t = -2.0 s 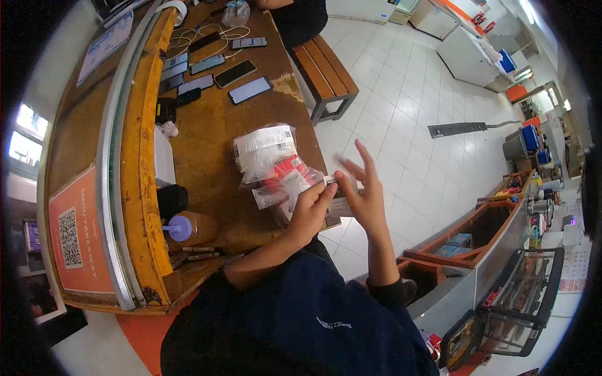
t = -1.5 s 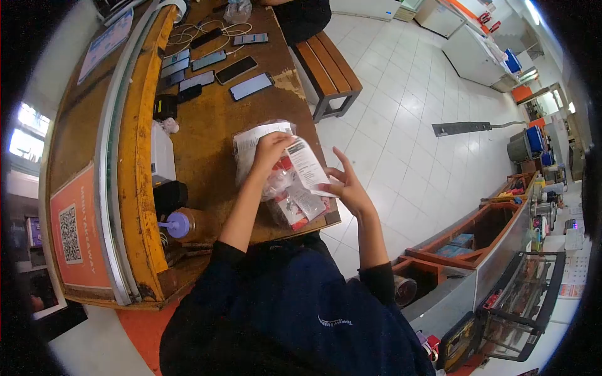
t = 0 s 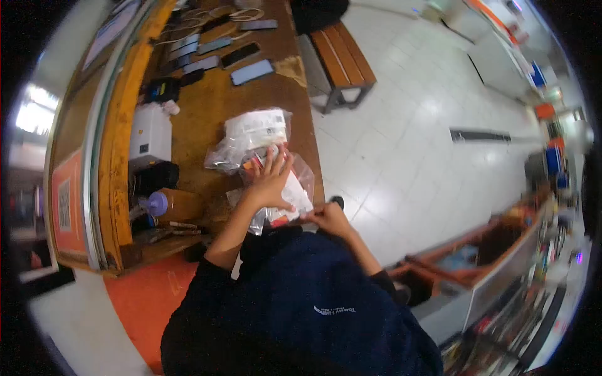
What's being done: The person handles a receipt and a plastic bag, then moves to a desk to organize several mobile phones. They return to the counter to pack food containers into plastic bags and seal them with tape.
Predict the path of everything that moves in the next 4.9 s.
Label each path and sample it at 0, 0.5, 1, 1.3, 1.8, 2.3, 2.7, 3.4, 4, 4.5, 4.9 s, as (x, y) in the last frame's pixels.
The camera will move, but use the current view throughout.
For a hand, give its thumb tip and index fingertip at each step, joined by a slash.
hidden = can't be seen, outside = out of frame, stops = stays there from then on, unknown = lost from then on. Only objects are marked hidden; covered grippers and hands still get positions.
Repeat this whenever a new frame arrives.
white paper receipt: (293, 195) (281, 175) (276, 184) (254, 186) (250, 173) stops
knotted plastic bag with red food box: (277, 190) (269, 184) (269, 185) (254, 192) (249, 175) stops
left hand: (290, 209)/(288, 154) (318, 161)/(291, 140) (303, 192)/(283, 227) (299, 186)/(286, 205) (288, 140)/(292, 150) (296, 124)/(298, 137) (300, 119)/(299, 138) (302, 123)/(301, 141) (300, 120)/(300, 139) (298, 117)/(299, 136) (298, 113)/(296, 127)
right hand: (305, 217)/(312, 217) (304, 206)/(304, 198) (294, 174)/(280, 163) (284, 121)/(272, 125) (233, 32)/(226, 29) (235, 30)/(228, 34) (215, 37)/(209, 42) (208, 41)/(204, 46) (200, 55)/(190, 58) (212, 56)/(204, 60) (210, 57)/(203, 58)

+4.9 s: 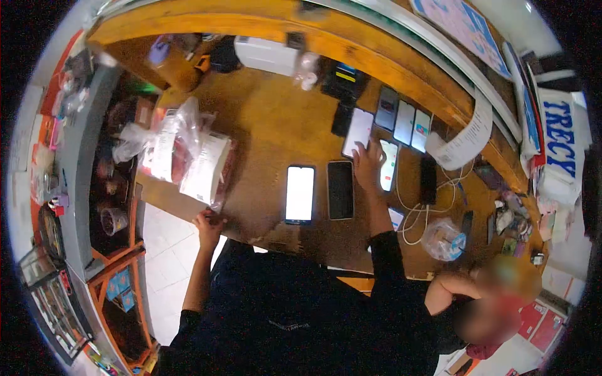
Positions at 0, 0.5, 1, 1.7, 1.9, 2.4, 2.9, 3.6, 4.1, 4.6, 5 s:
empty clear plastic bag: hidden hidden hidden (69, 108) (46, 116) (45, 118) (47, 123) (55, 81) (52, 79) (51, 81) (47, 82)
left hand: (224, 221)/(208, 212) (137, 248)/(141, 245) (102, 231)/(107, 229) (57, 150)/(61, 149) (47, 141)/(50, 140) (46, 124)/(48, 123) (50, 116)/(51, 118) (55, 85)/(54, 88) (53, 83)/(50, 84) (48, 96)/(46, 97) (44, 94)/(42, 97)
right hand: (357, 153)/(360, 143) (153, 232)/(154, 227) (96, 185)/(98, 182) (67, 104)/(69, 98) (46, 112)/(47, 111) (42, 117)/(43, 112) (47, 118)/(48, 115) (57, 75)/(57, 72) (52, 76)/(53, 73) (56, 68)/(55, 66) (52, 68)/(53, 66)

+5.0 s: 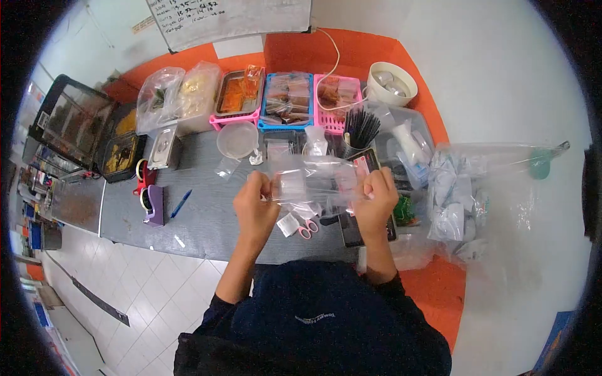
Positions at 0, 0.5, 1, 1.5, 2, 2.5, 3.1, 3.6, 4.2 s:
empty clear plastic bag: (315, 185) (318, 185) (315, 171) (291, 162) (255, 189) (260, 192) (261, 204) stops
silver drink can: (396, 89) (396, 89) (396, 89) (396, 89) (396, 89) (393, 87) (392, 84) (415, 62) (403, 69)
left hand: (280, 182)/(270, 189) (286, 175)/(276, 174) (286, 162)/(277, 157) (272, 168)/(272, 155) (252, 198)/(244, 194) (254, 198)/(247, 194) (254, 209)/(245, 207) (257, 210)/(248, 206) (257, 214)/(249, 211)
right hand: (356, 180)/(363, 190) (361, 182)/(366, 191) (354, 166)/(362, 156) (393, 71)/(394, 61) (399, 86)/(404, 80) (394, 85)/(399, 79) (392, 92)/(400, 82) (423, 57)/(417, 58) (403, 62)/(409, 62)

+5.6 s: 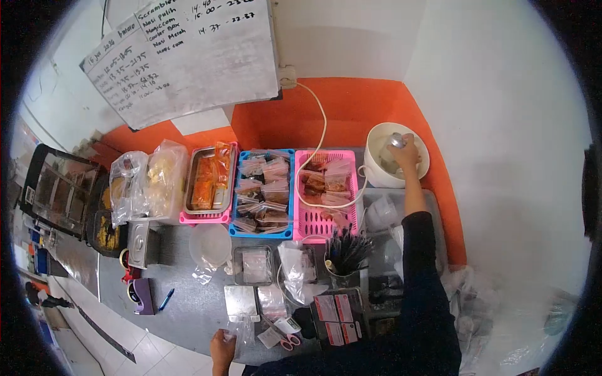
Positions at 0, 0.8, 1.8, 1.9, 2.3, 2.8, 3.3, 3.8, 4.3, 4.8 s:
silver drink can: (397, 143) (391, 155) (416, 138) (416, 139) (415, 139) (388, 139) (395, 148) (402, 156) stops
right hand: (387, 148)/(402, 138) (385, 160)/(396, 144) (430, 128)/(422, 126) (428, 131)/(420, 129) (428, 131)/(418, 129) (376, 137)/(393, 131) (386, 150)/(397, 139) (403, 160)/(414, 155) stops

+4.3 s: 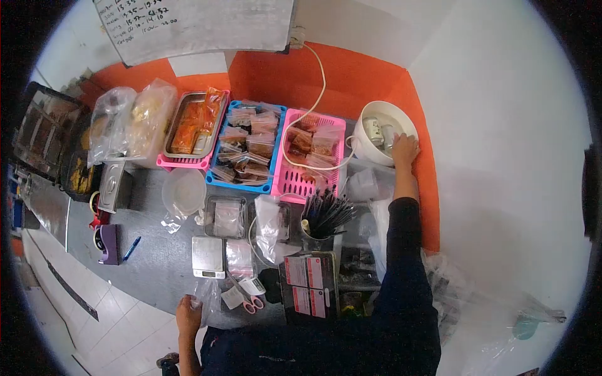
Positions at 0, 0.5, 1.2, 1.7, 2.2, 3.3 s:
right hand: (396, 138)/(403, 137) (395, 137)/(401, 138) (383, 146)/(394, 131) (386, 137)/(393, 124) (368, 134)/(383, 127) (377, 127)/(383, 128)

